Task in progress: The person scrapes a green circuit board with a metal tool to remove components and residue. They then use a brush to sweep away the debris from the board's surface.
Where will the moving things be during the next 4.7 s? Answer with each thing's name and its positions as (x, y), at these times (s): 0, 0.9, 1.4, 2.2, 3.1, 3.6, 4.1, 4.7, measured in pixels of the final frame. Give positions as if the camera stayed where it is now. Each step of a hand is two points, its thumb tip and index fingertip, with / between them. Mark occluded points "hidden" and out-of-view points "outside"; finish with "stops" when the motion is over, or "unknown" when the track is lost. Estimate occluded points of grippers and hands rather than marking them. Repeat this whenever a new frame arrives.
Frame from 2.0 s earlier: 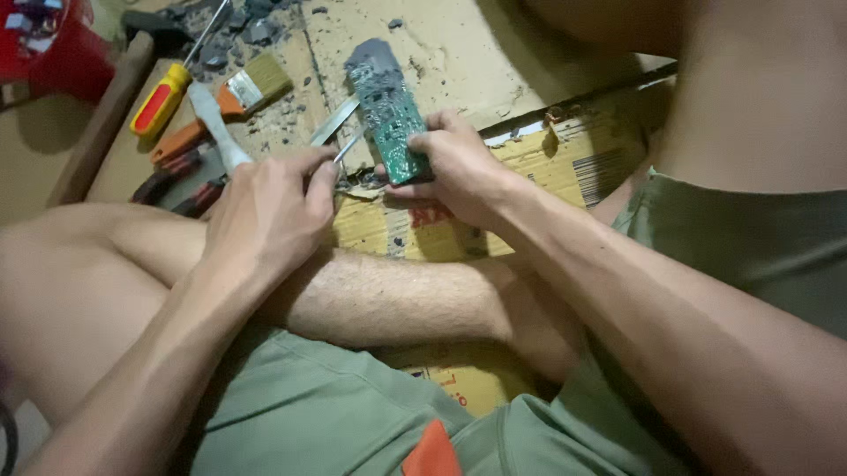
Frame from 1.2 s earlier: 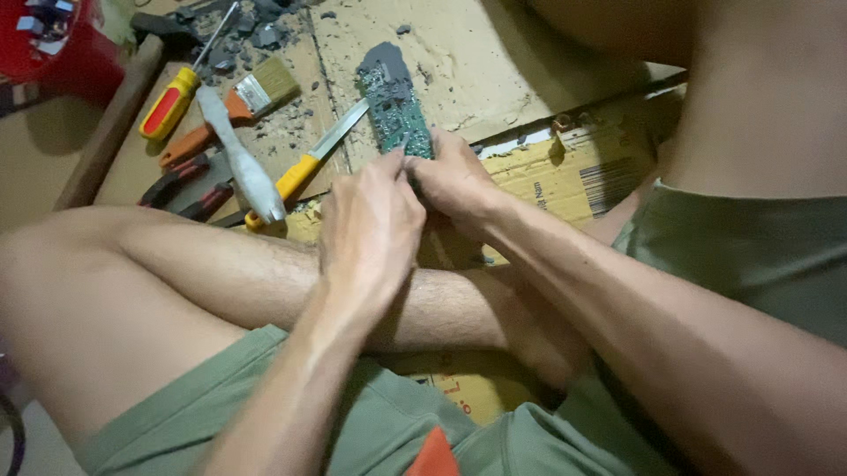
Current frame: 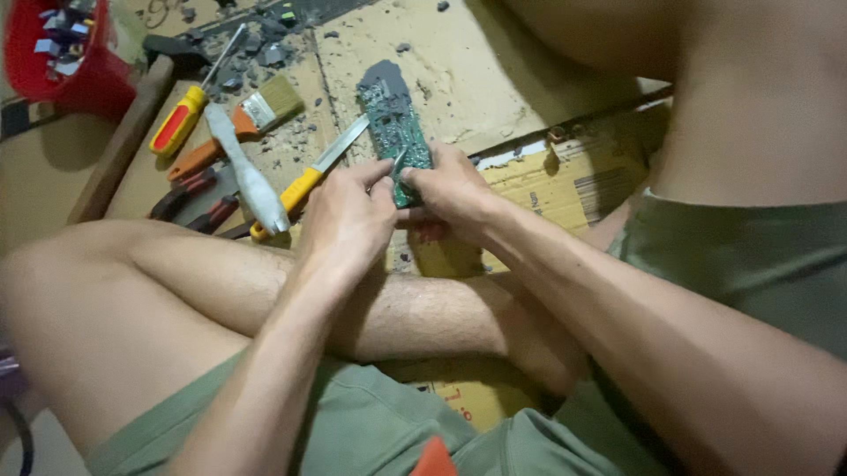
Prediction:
green circuit board with gray coating: (394, 130) (394, 130) (398, 124) (405, 142) (385, 101) stops
thin metal scraping tool: (396, 167) (384, 149) (391, 151) (382, 174) (348, 118) (368, 112) stops
left hand: (380, 178)/(391, 164) (378, 182)/(391, 163) (389, 179)/(409, 175) (381, 187)/(387, 166) (334, 129)/(355, 125) (355, 132)/(374, 126) (352, 123)/(371, 125) (358, 127)/(369, 119)
right hand: (407, 171)/(410, 152) (406, 163)/(415, 155) (400, 167)/(406, 160) (405, 174)/(410, 163) (392, 135)/(412, 88) (391, 130)/(406, 97) stops

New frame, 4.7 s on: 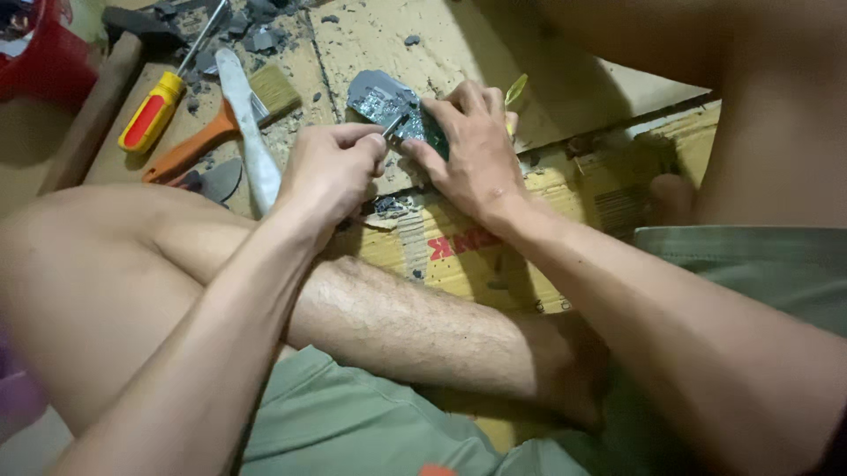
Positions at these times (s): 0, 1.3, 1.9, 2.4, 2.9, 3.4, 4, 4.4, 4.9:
green circuit board with gray coating: (400, 115) (391, 128) (407, 110) (415, 138) (412, 146) (406, 137) (406, 134) (407, 139) (413, 135)
thin metal scraping tool: (389, 131) (374, 151) (390, 148) (391, 143) (398, 166) (400, 155) (400, 136) (396, 156) (406, 140)
left hand: (379, 145)/(386, 132) (362, 165)/(382, 170) (373, 168)/(381, 143) (381, 173)/(395, 156) (383, 186)/(401, 167) (379, 191)/(402, 181) (392, 173)/(398, 156) (384, 186)/(398, 166) (399, 169)/(404, 168)
right hand: (405, 141)/(424, 100) (394, 159)/(420, 105) (403, 136)/(441, 129) (387, 149)/(382, 158) (383, 162)/(406, 150) (403, 162)/(402, 166) (403, 168)/(398, 175) (402, 164)/(405, 169) (392, 165)/(384, 174)

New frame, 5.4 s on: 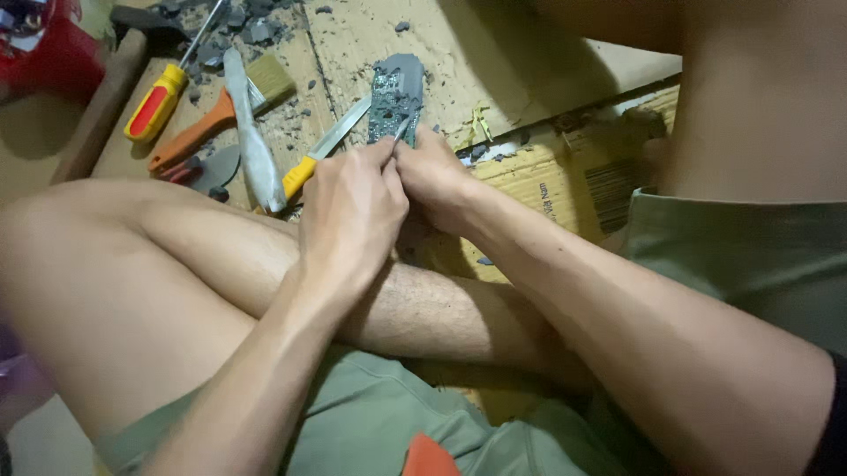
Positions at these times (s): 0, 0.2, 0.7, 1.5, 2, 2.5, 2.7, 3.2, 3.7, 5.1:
green circuit board with gray coating: (394, 115) (395, 117) (395, 120) (397, 116) (390, 112) (394, 112) (387, 110) (386, 116) (406, 143) (410, 157)
thin metal scraping tool: (398, 134) (398, 134) (395, 125) (407, 135) (402, 123) (402, 124) (401, 123) (397, 117) (355, 108) (382, 161)
left hand: (383, 166)/(399, 154) (384, 164)/(403, 160) (385, 139)/(390, 135) (397, 157)/(418, 165) (394, 158)/(407, 148) (391, 153)/(410, 142) (394, 146)/(404, 133) (383, 151)/(395, 134) (349, 129)/(349, 111) (365, 186)/(375, 192)
right hand: (384, 141)/(384, 158) (391, 142)/(395, 160) (392, 142)/(389, 156) (399, 145)/(382, 157) (394, 146)/(381, 158) (395, 143)/(380, 153) (390, 148)/(372, 158) (404, 140)/(394, 150) (383, 124)/(407, 158) (440, 112)/(447, 116)

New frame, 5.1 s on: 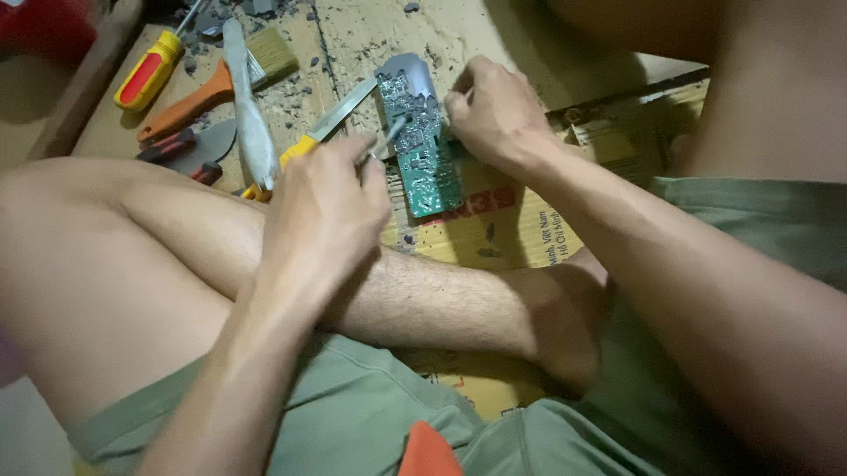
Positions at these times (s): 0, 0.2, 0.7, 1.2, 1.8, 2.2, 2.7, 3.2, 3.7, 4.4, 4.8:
green circuit board with gray coating: (418, 136) (417, 130) (418, 130) (421, 128) (426, 128) (424, 124) (422, 120) (423, 118) (425, 126) stops
thin metal scraping tool: (389, 138) (410, 167) (409, 157) (413, 159) (416, 153) (417, 155) (415, 151) (392, 139) (414, 150) (401, 151) (412, 152)
left hand: (370, 162)/(379, 171) (394, 195)/(401, 190) (399, 199)/(398, 194) (385, 211)/(399, 177) (395, 194)/(407, 163) (404, 199)/(413, 168) (410, 188)/(406, 159) (414, 165)/(403, 149) (403, 181)/(412, 161) (398, 179)/(406, 155) (404, 168)/(415, 161)
right hand: (451, 94)/(457, 99) (415, 181)/(444, 148) (411, 185)/(444, 150) (407, 180)/(450, 157) (416, 189)/(443, 153) (414, 181)/(444, 149) (415, 181)/(442, 153) (425, 185)/(448, 155) (416, 180)/(439, 168) (417, 177)/(446, 166) (422, 178)/(449, 170)

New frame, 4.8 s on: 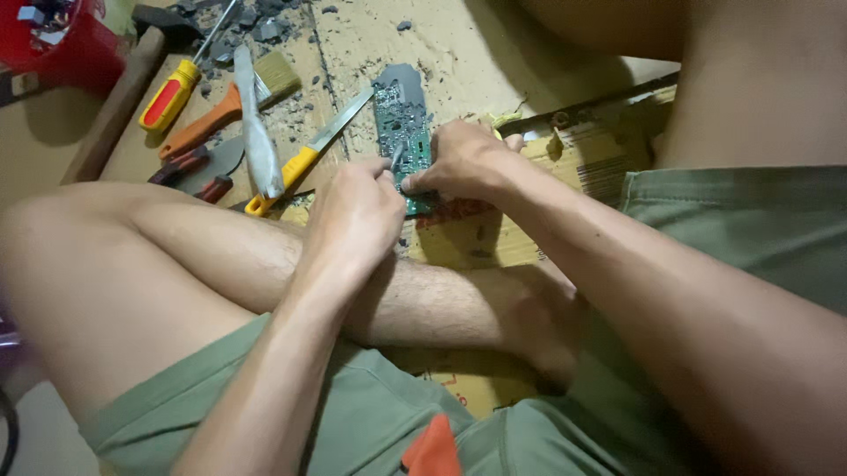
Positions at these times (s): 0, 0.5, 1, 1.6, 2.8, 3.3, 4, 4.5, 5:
thin metal scraping tool: (394, 161) (385, 166) (388, 149) (389, 159) (390, 158) (395, 166) (391, 166) (400, 154) (409, 173)
left hand: (385, 177)/(400, 170) (368, 176)/(374, 173) (378, 201)/(399, 190) (384, 183)/(398, 169) (383, 187)/(403, 188) (385, 198)/(406, 190) (379, 166)/(389, 176) (404, 207)/(413, 187) (393, 195)/(409, 189)

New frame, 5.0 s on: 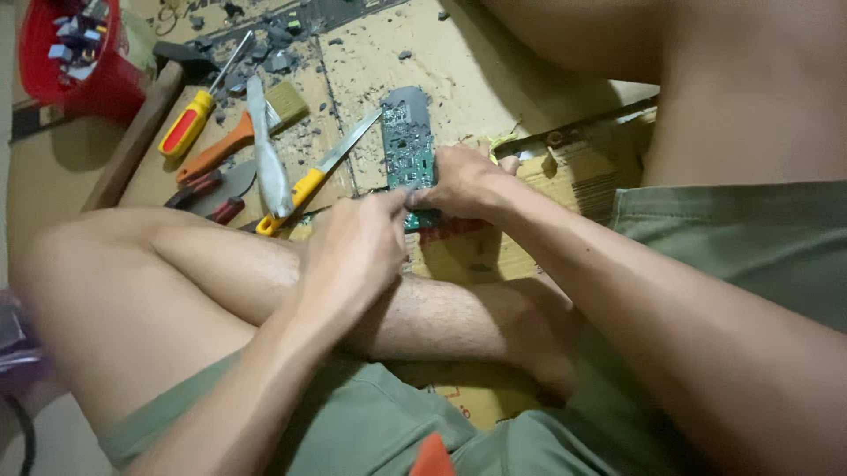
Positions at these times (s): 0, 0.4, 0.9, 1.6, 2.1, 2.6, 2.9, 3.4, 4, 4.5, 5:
thin metal scraping tool: (409, 192) (400, 178) (396, 185) (385, 187) (387, 186) (388, 182) (376, 193) (383, 192) (379, 196) (384, 189) (371, 194)
left hand: (393, 213)/(409, 207) (392, 210)/(410, 207) (376, 208)/(400, 204) (377, 211)/(389, 209) (389, 217)/(396, 206) (387, 220)/(396, 222) (372, 204)/(388, 208) (382, 214)/(396, 211) (366, 197)/(377, 199) (377, 193)/(382, 189) (352, 193)/(362, 192)

